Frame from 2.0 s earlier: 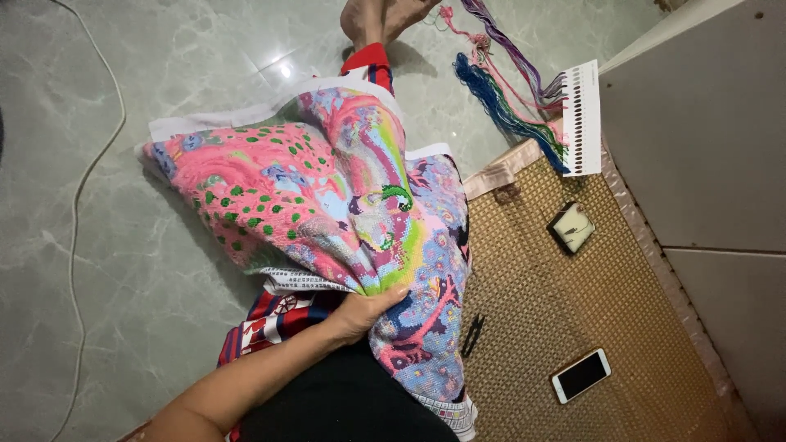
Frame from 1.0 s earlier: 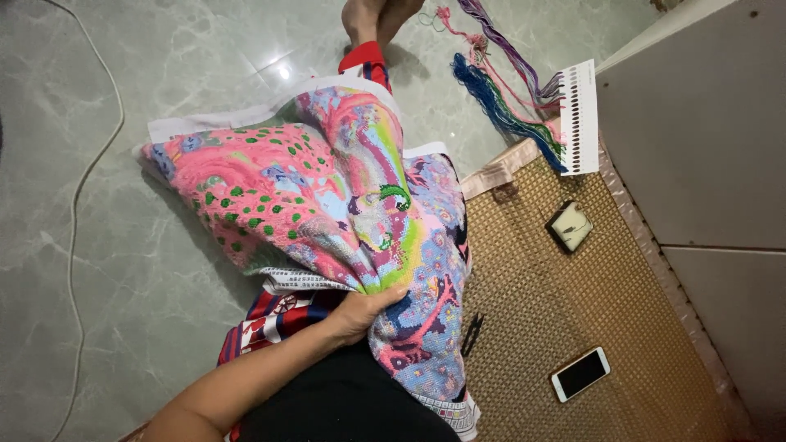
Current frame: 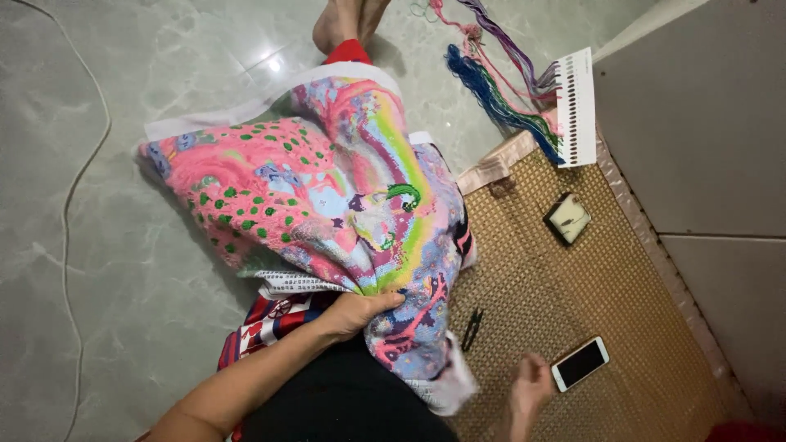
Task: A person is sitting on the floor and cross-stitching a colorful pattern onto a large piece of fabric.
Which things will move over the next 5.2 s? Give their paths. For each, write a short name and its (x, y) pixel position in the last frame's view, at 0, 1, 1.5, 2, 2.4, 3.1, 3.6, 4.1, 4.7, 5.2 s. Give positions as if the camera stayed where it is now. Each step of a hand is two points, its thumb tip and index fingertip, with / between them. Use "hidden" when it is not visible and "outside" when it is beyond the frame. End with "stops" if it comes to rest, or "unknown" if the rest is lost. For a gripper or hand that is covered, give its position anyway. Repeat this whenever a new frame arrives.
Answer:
needle with blue thread: (526, 357) (411, 290) (479, 296) (471, 297) (405, 288) (411, 280) (405, 288) stops
right hand: (534, 353)/(540, 346) (418, 295)/(419, 286) (512, 293)/(507, 293) (486, 299)/(490, 290) (410, 299)/(408, 288) (419, 288)/(412, 280) (413, 300)/(409, 285) stops

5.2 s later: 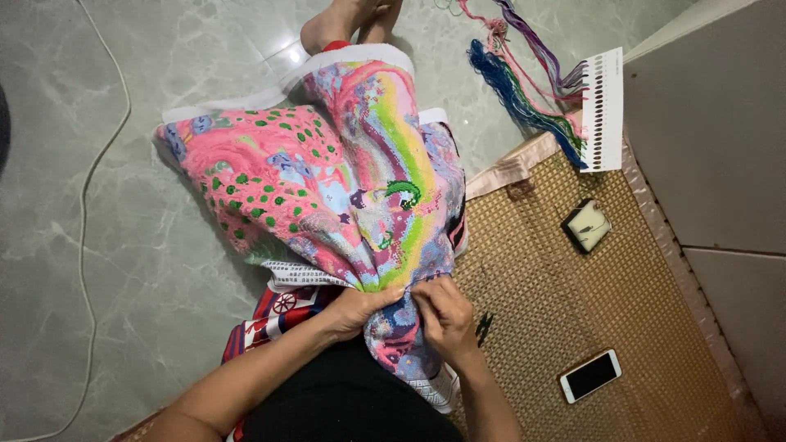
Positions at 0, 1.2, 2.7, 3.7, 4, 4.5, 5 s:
needle with blue thread: (410, 289) (408, 293) (423, 321) (415, 300) stops
left hand: (397, 297)/(402, 299) (399, 305)/(399, 285) (403, 316)/(409, 311) (402, 315)/(405, 314) (402, 313)/(407, 309) (401, 300)/(405, 298) (401, 306)/(399, 289)
right hand: (418, 298)/(411, 291) (413, 295)/(413, 292) (426, 333)/(420, 325) (422, 308)/(418, 296) (421, 308)/(417, 295) (421, 301)/(416, 295) (415, 296)/(413, 296)

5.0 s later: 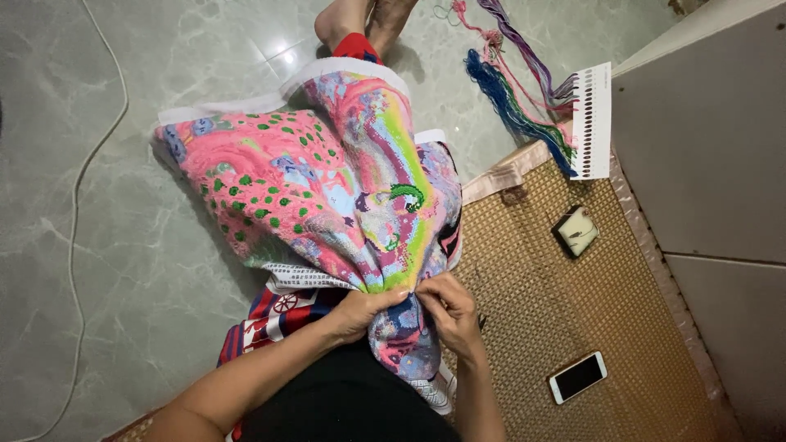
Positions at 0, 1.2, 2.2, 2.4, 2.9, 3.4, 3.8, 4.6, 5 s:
left hand: (401, 303)/(398, 287) (405, 316)/(407, 295) (403, 300)/(406, 296) (402, 300)/(406, 296) (405, 303)/(405, 299) (399, 300)/(407, 299) (399, 303)/(407, 302) (402, 302)/(408, 296) (402, 307)/(403, 289)
right hand: (418, 292)/(415, 292) (427, 268)/(421, 269) (424, 303)/(421, 289) (423, 305)/(419, 289) (422, 297)/(418, 289) (423, 300)/(414, 292) (421, 300)/(416, 295) stops

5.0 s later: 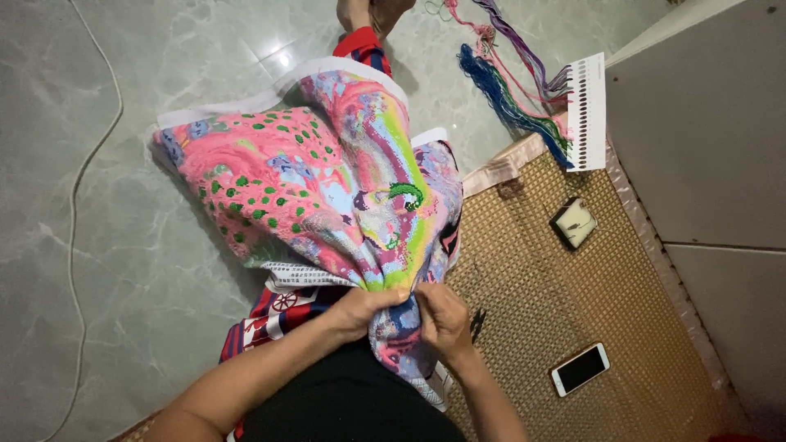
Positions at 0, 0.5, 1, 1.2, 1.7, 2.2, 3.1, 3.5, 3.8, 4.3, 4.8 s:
needle with blue thread: (414, 290) (415, 288) (419, 288) (418, 290) (420, 293) (408, 289) (415, 347) (420, 297) (421, 296) (421, 292) (421, 289)
left hand: (399, 304)/(400, 286) (405, 302)/(403, 288) (406, 299)/(412, 297) (405, 300)/(411, 296) (405, 300)/(410, 298) (406, 309)/(409, 306) (407, 308)/(411, 299) (405, 309)/(410, 308) stops
right hand: (417, 292)/(410, 295) (421, 293)/(414, 287) (425, 296)/(422, 291) (426, 293)/(422, 295) (428, 297)/(424, 297) (406, 292)/(411, 286) (426, 360)/(419, 353) (428, 305)/(426, 294) (429, 303)/(425, 293) (429, 303)/(425, 290) (430, 293)/(429, 288)

